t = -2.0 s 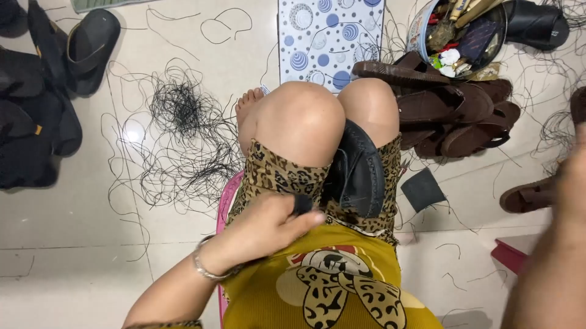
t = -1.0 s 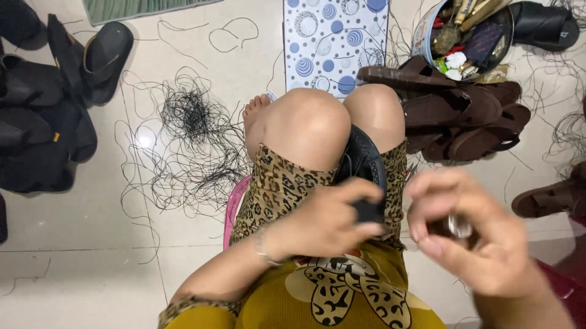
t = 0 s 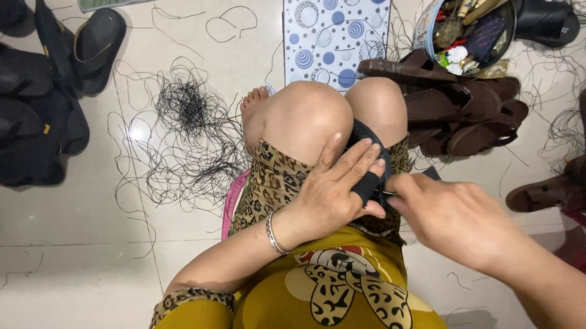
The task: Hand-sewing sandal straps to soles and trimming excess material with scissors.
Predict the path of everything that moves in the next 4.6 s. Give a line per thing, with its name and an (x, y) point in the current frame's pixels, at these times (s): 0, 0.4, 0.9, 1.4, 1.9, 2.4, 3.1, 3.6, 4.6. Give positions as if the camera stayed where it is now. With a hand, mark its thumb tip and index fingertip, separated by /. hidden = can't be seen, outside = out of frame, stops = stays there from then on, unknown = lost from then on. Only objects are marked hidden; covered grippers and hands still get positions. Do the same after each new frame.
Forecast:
black slide sandal: (372, 164) (370, 167) (370, 176) (374, 179) (374, 179) (374, 179) (366, 144) (369, 136) (376, 165)
wooden-handled sewing awl: (398, 196) (396, 194) (473, 212) (389, 223) (451, 190) (424, 188) (437, 149) (434, 163) (441, 222)
black sewing thread: (352, 185) (359, 182) (369, 193) (377, 202) (343, 187) (306, 182) (282, 167) (252, 179) hidden
left hand: (384, 209)/(380, 159) (362, 238)/(376, 219) (350, 193)/(374, 150) (372, 223)/(385, 192) (312, 217)/(335, 213) (230, 132)/(260, 147) (236, 168)/(253, 186) (197, 174)/(212, 193) (386, 229)/(390, 166)
right hand: (400, 206)/(405, 190) (408, 205)/(404, 179) (451, 227)/(440, 194) (374, 220)/(370, 208) (424, 183)/(426, 144) (431, 161)/(419, 194) (405, 153)/(410, 115) (397, 161)/(405, 122) (441, 239)/(413, 207)

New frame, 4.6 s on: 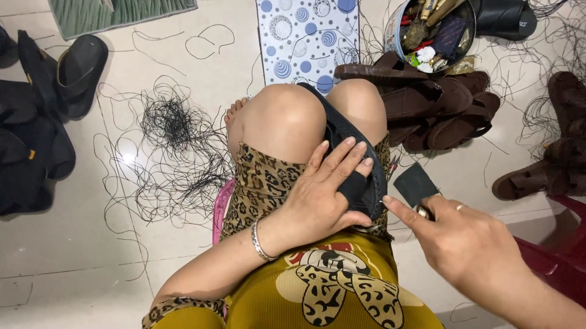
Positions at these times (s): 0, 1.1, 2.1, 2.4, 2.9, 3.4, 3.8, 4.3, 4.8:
wooden-handled sewing awl: (423, 211) (471, 223) (438, 221) (428, 222) (424, 201) (406, 219) (418, 211) (435, 205) (425, 202)
black sewing thread: hidden hidden (338, 174) (387, 212) (385, 196) (269, 158) (295, 168) hidden hidden
left hand: (371, 222)/(368, 161) (342, 194)/(351, 165) (323, 173)/(330, 159) (320, 173)/(328, 160) (326, 211)/(339, 198) (214, 148)/(256, 119) (268, 136)/(274, 128) (159, 136)/(151, 142) (374, 220)/(366, 163)
right hand: (425, 228)/(396, 199) (473, 235)/(459, 199) (406, 229)/(407, 206) (417, 213)/(418, 234) (411, 193)/(409, 185) (387, 220)/(381, 209) (425, 181)/(417, 203) (439, 219)/(412, 188) (435, 219)/(401, 193)

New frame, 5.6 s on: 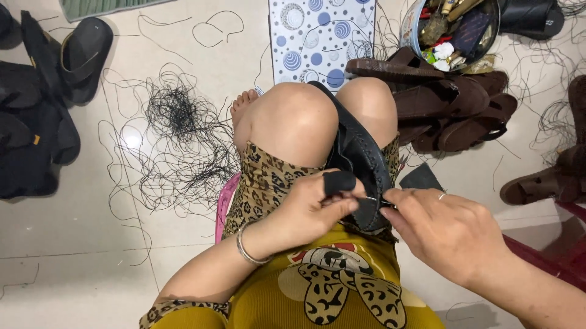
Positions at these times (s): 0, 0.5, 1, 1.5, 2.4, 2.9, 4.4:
black slide sandal: (361, 157) (361, 160) (357, 162) (359, 164) (354, 162) (362, 169) (357, 170)
wooden-handled sewing awl: (392, 203) (412, 204) (432, 205) (393, 207) (434, 244) (423, 219) (429, 196)
black sewing thread: (364, 196) (365, 198) (367, 200) (368, 203) (388, 239) (387, 213) (341, 197)
left hand: (354, 204)/(362, 197) (340, 192)/(347, 174) (352, 234)/(362, 216) (357, 256)/(376, 229) (339, 179)/(352, 170) (340, 185)/(349, 178) (286, 208)/(324, 205)
right hand: (394, 208)/(398, 193) (494, 228)/(468, 189) (433, 224)/(403, 198) (403, 217)/(400, 197) (410, 249)/(405, 248) (405, 213)/(403, 227) (403, 194)/(402, 167)

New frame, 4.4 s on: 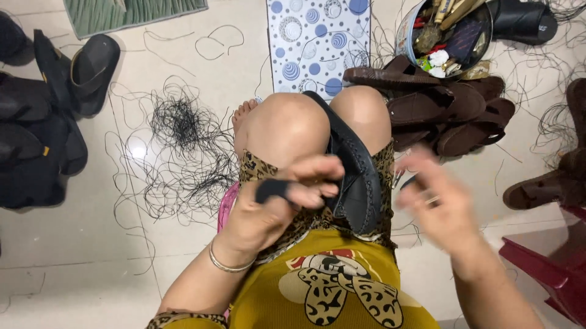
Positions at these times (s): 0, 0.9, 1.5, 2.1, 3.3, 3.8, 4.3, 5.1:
black slide sandal: (354, 169) (354, 169) (361, 163) (355, 163) (354, 161) (351, 158) (341, 156) (323, 165)
wooden-handled sewing awl: (427, 196) (443, 200) (429, 200) (387, 198) (405, 203) (410, 211) (398, 213) (379, 217)
black sewing thread: (337, 196) (275, 175) (309, 178) (348, 181) (362, 195) (385, 198) (466, 224) hidden
left hand: (280, 205)/(316, 202) (220, 157)/(216, 169) (371, 222)/(364, 166) (356, 240)/(358, 225) (350, 209)/(356, 181) (383, 223)/(372, 166) (366, 224)/(373, 182) (331, 216)/(302, 231)
right hand: (402, 194)/(400, 168) (436, 215)/(424, 172) (439, 222)/(405, 191) (396, 210)/(390, 183) (417, 218)/(389, 189) (416, 199)/(395, 190) (506, 257)/(518, 275) (366, 215)/(355, 195)

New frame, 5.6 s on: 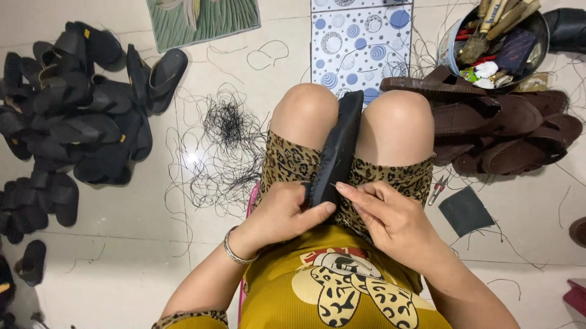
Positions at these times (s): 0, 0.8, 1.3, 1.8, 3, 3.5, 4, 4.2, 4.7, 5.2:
black slide sandal: (337, 154) (330, 146) (340, 154) (339, 141) (324, 139) (322, 133) (328, 132) (323, 130) (366, 132) (383, 168)
wooden-handled sewing awl: (366, 201) (340, 186) (372, 187) (368, 184) hidden (426, 158) hidden hidden hidden hidden
left hand: (329, 206)/(306, 221) (334, 209)/(307, 211) (294, 212)/(297, 202) (325, 182)/(339, 159) (336, 169)/(315, 118) (333, 168)/(317, 121) (335, 166)/(321, 122) (335, 160)/(313, 115) (383, 207)/(379, 152) (300, 146)/(270, 113)
right hand: (361, 204)/(339, 186) (337, 186)/(335, 174) (359, 187)/(355, 168) (363, 187)/(353, 169) (486, 174)/(487, 154) (407, 167)/(404, 166) (403, 227)/(420, 245) (568, 272)/(564, 281) (392, 173)/(421, 134) (444, 188)/(448, 155)

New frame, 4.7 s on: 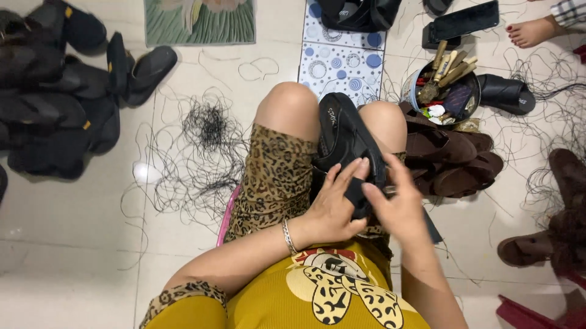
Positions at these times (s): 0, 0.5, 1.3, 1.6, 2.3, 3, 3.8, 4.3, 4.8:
black slide sandal: (348, 151) (360, 186) (353, 182) (357, 194) (358, 195) (345, 134) (382, 178) (356, 184) (355, 181)
wooden-handled sewing awl: hidden hidden (432, 213) (430, 215) (415, 211) (384, 210) (450, 184) (420, 145) (398, 194)
black sewing thread: hidden hidden hidden hidden hidden hidden (225, 189) (236, 193) hidden
left hand: (365, 215)/(365, 163) (297, 155)/(272, 124) (300, 190)/(285, 163) (315, 206)/(297, 190) (315, 191)/(306, 190) (330, 183)/(324, 172) (106, 164)/(124, 160) (178, 180)/(160, 181) (351, 210)/(357, 150)
right hand: (371, 185)/(392, 155) (411, 200)/(412, 174) (439, 189)/(435, 166) (435, 195)/(435, 168) (449, 180)/(418, 168) (365, 200)/(379, 175) (425, 177)/(429, 154) (403, 145)/(403, 127) (396, 208)/(376, 183)

